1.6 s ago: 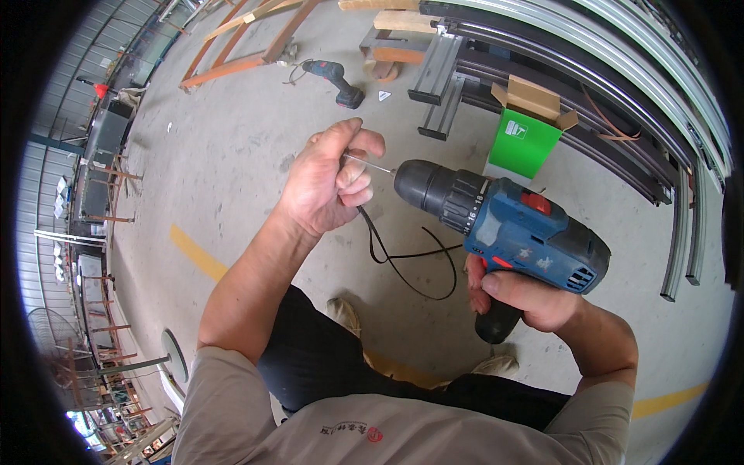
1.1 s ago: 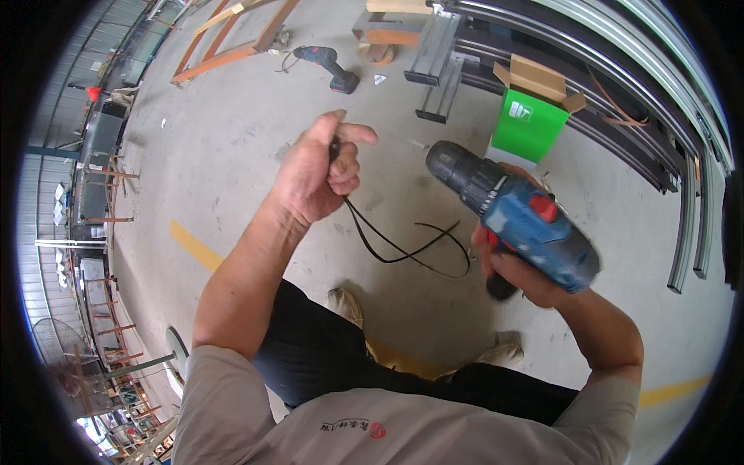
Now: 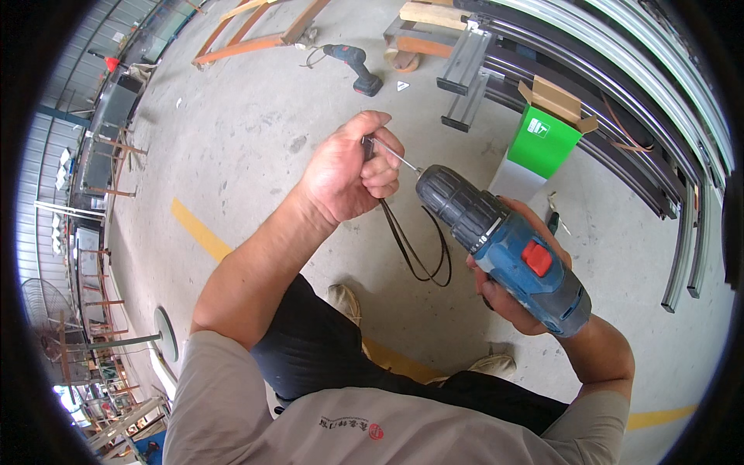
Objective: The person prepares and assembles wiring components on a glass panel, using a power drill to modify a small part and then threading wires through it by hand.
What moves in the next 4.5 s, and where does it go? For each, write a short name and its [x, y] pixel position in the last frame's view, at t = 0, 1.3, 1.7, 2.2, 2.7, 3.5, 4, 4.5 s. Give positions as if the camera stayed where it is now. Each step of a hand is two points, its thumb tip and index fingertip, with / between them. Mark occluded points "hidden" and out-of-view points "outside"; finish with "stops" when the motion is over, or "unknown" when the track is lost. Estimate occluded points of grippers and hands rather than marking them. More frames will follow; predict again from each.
blue and black cordless drill: [509, 252] [511, 245] [462, 251] [472, 242] [478, 245] stops
pair of thin dark flexible strips: [413, 262] [386, 255] [377, 234] [386, 248] [421, 253] [464, 271] [435, 251] [433, 242]
small black connector clip: [367, 144] [353, 150] [335, 142] [375, 151] [446, 182] [484, 259] hidden hidden
left hand: [379, 111]/[373, 149] [367, 120]/[372, 161] [335, 115]/[361, 162] [372, 155]/[393, 177] [430, 191]/[434, 196] [463, 275]/[470, 261] [473, 151]/[474, 155] [460, 128]/[460, 135]
right hand: [490, 279]/[503, 201] [491, 287]/[490, 203] [477, 254]/[461, 221] [474, 235]/[464, 206] [450, 201]/[452, 179] [505, 280]/[519, 266] unknown

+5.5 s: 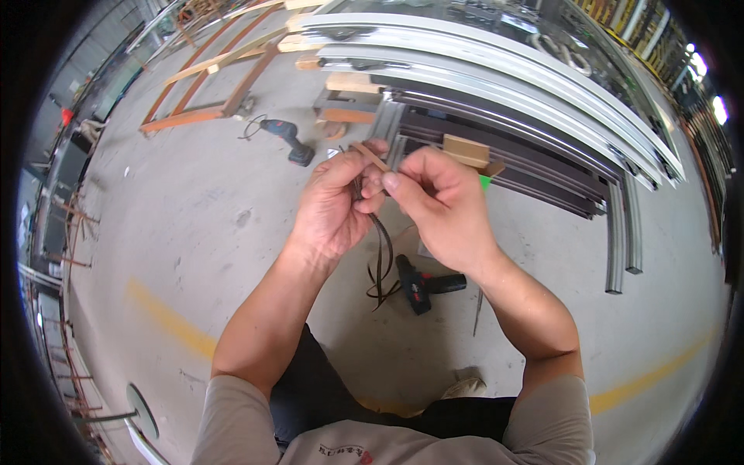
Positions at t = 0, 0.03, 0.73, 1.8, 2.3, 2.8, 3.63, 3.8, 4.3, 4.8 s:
pair of thin dark flexible strips: [384, 256] [379, 257] [351, 271] [312, 198] [265, 190] [237, 184] [392, 322] [425, 312] [389, 337] [403, 320]
single brown flexible strip: [393, 177] [389, 180] [364, 224] [305, 186] [264, 183] [244, 176] [173, 203] [208, 174] [259, 143] [319, 92]
left hand: [361, 151]/[376, 148] [355, 151]/[370, 145] [303, 138]/[313, 133] [116, 54]/[118, 57] unknown
right hand: [391, 180]/[403, 186] [387, 186]/[399, 193] [368, 237]/[381, 245] [365, 225]/[348, 230] [397, 240]/[384, 246] [407, 238]/[394, 240] [520, 301]/[512, 296] [491, 319]/[482, 318] [453, 311]/[447, 313] [450, 317]/[444, 320]

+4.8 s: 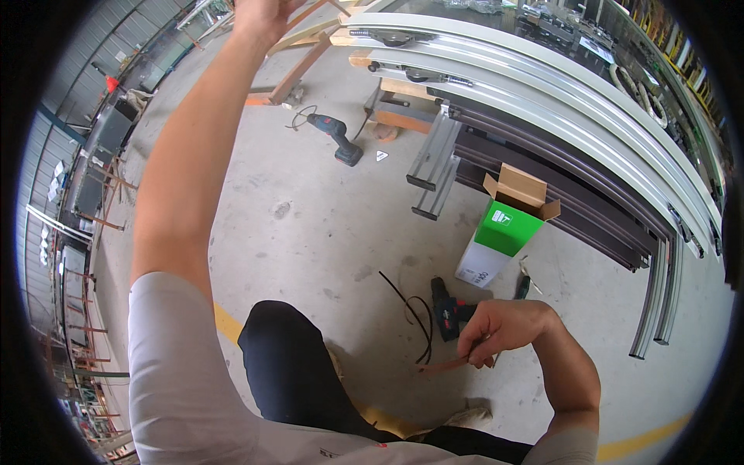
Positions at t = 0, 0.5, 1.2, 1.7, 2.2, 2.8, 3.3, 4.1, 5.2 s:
pair of thin dark flexible strips: [425, 355] [399, 351] [375, 314] [503, 324] [533, 322] [519, 357] [536, 336] [570, 416] [640, 413]
single brown flexible strip: [372, 93] [342, 129] stops
left hand: outside [255, 109]/[264, 107] [400, 279]/[399, 281] [551, 257]/[559, 256] [575, 208]/[585, 185] [571, 221]/[575, 199] [525, 171]/[570, 160] [581, 365]/[600, 338] [673, 123]/[657, 102]
right hand: [473, 361]/[466, 362] [455, 363]/[447, 362] [427, 299]/[418, 297] [617, 236]/[606, 219] [597, 234]/[586, 229] [573, 240]/[585, 248] [591, 247]/[584, 231] [598, 367]/[576, 371] [659, 393]/[648, 386]

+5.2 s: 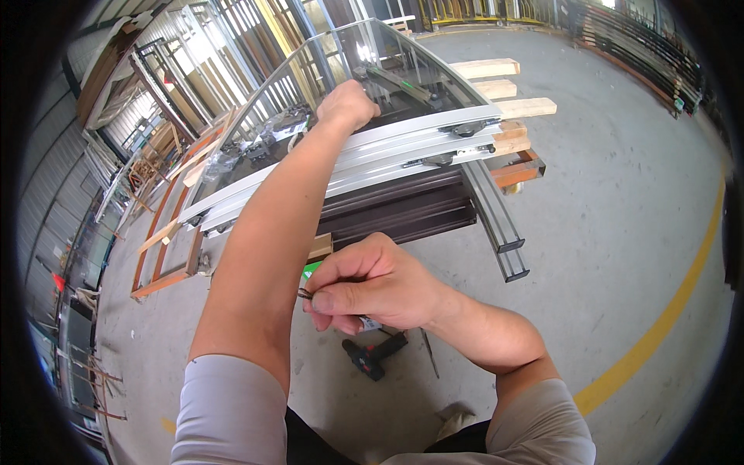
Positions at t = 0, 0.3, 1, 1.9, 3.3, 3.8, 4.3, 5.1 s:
pair of thin dark flexible strips: [374, 325] [378, 321] [266, 340] [258, 365] [269, 363] [261, 354] [271, 351] [275, 349]
small black connector clip: hidden [335, 116] [221, 305] [216, 333] [217, 334] [219, 323] [224, 319] [230, 326]
left hand: [375, 109]/[359, 109] [332, 107]/[340, 110] [222, 312]/[222, 298] [219, 339]/[211, 331] [221, 342]/[214, 331] [213, 331]/[218, 316] [212, 322]/[225, 313] [232, 315]/[231, 326]
right hand: [321, 300]/[308, 302] [324, 277]/[313, 280] [237, 305]/[234, 301] [217, 331]/[223, 329] [220, 334]/[225, 333] [221, 327]/[223, 325] [231, 324]/[232, 323] [235, 324]/[239, 322]

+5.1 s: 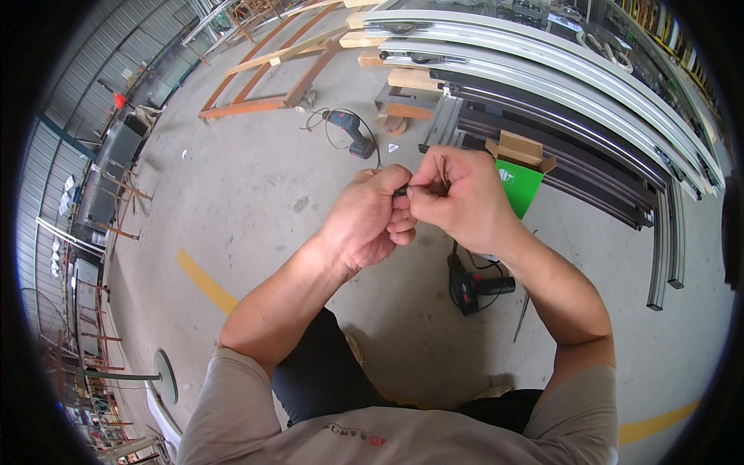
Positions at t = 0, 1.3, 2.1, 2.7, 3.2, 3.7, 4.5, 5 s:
pair of thin dark flexible strips: [467, 258] [467, 243] [462, 246] [463, 243] [473, 244] [462, 268] [372, 265] [363, 328]
small black connector clip: [401, 191] [399, 180] [404, 183] [409, 187] [420, 189] [398, 180] [313, 130] [312, 138]
left hand: [411, 176]/[406, 193] [408, 167]/[388, 190] [411, 170]/[398, 188] [414, 173]/[411, 188] [422, 174]/[414, 192] [400, 162]/[388, 181] [309, 138]/[334, 126] [295, 151]/[322, 137]
right hand: [416, 193]/[427, 193] [438, 166]/[420, 160] [427, 187]/[426, 183] [427, 184]/[430, 184] [434, 188]/[436, 188] [423, 184]/[427, 180] [379, 286]/[377, 276] [379, 368]/[375, 357]

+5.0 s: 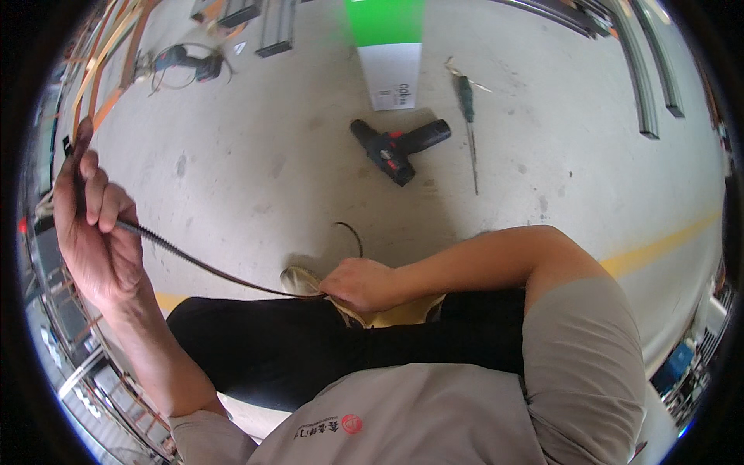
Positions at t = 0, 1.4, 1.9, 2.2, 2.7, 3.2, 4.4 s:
pair of thin dark flexible strips: [273, 291] [146, 271] [173, 254] [211, 241] [316, 205] [317, 202] [283, 178]
small black connector clip: [70, 145] [81, 214] [94, 193] [126, 161] [288, 120] [297, 105] [227, 77]
left hand: [60, 180]/[83, 129] [74, 235]/[94, 199] [92, 199]/[113, 180] [145, 163]/[144, 162] [303, 128]/[301, 135] [314, 113]/[314, 119] [223, 76]/[248, 74]
right hand: [338, 300]/[327, 289] [337, 100]/[343, 98] [336, 114]/[342, 108] [338, 128]/[338, 123] [354, 143]/[356, 136] [353, 145]/[356, 138] [353, 145]/[350, 137]

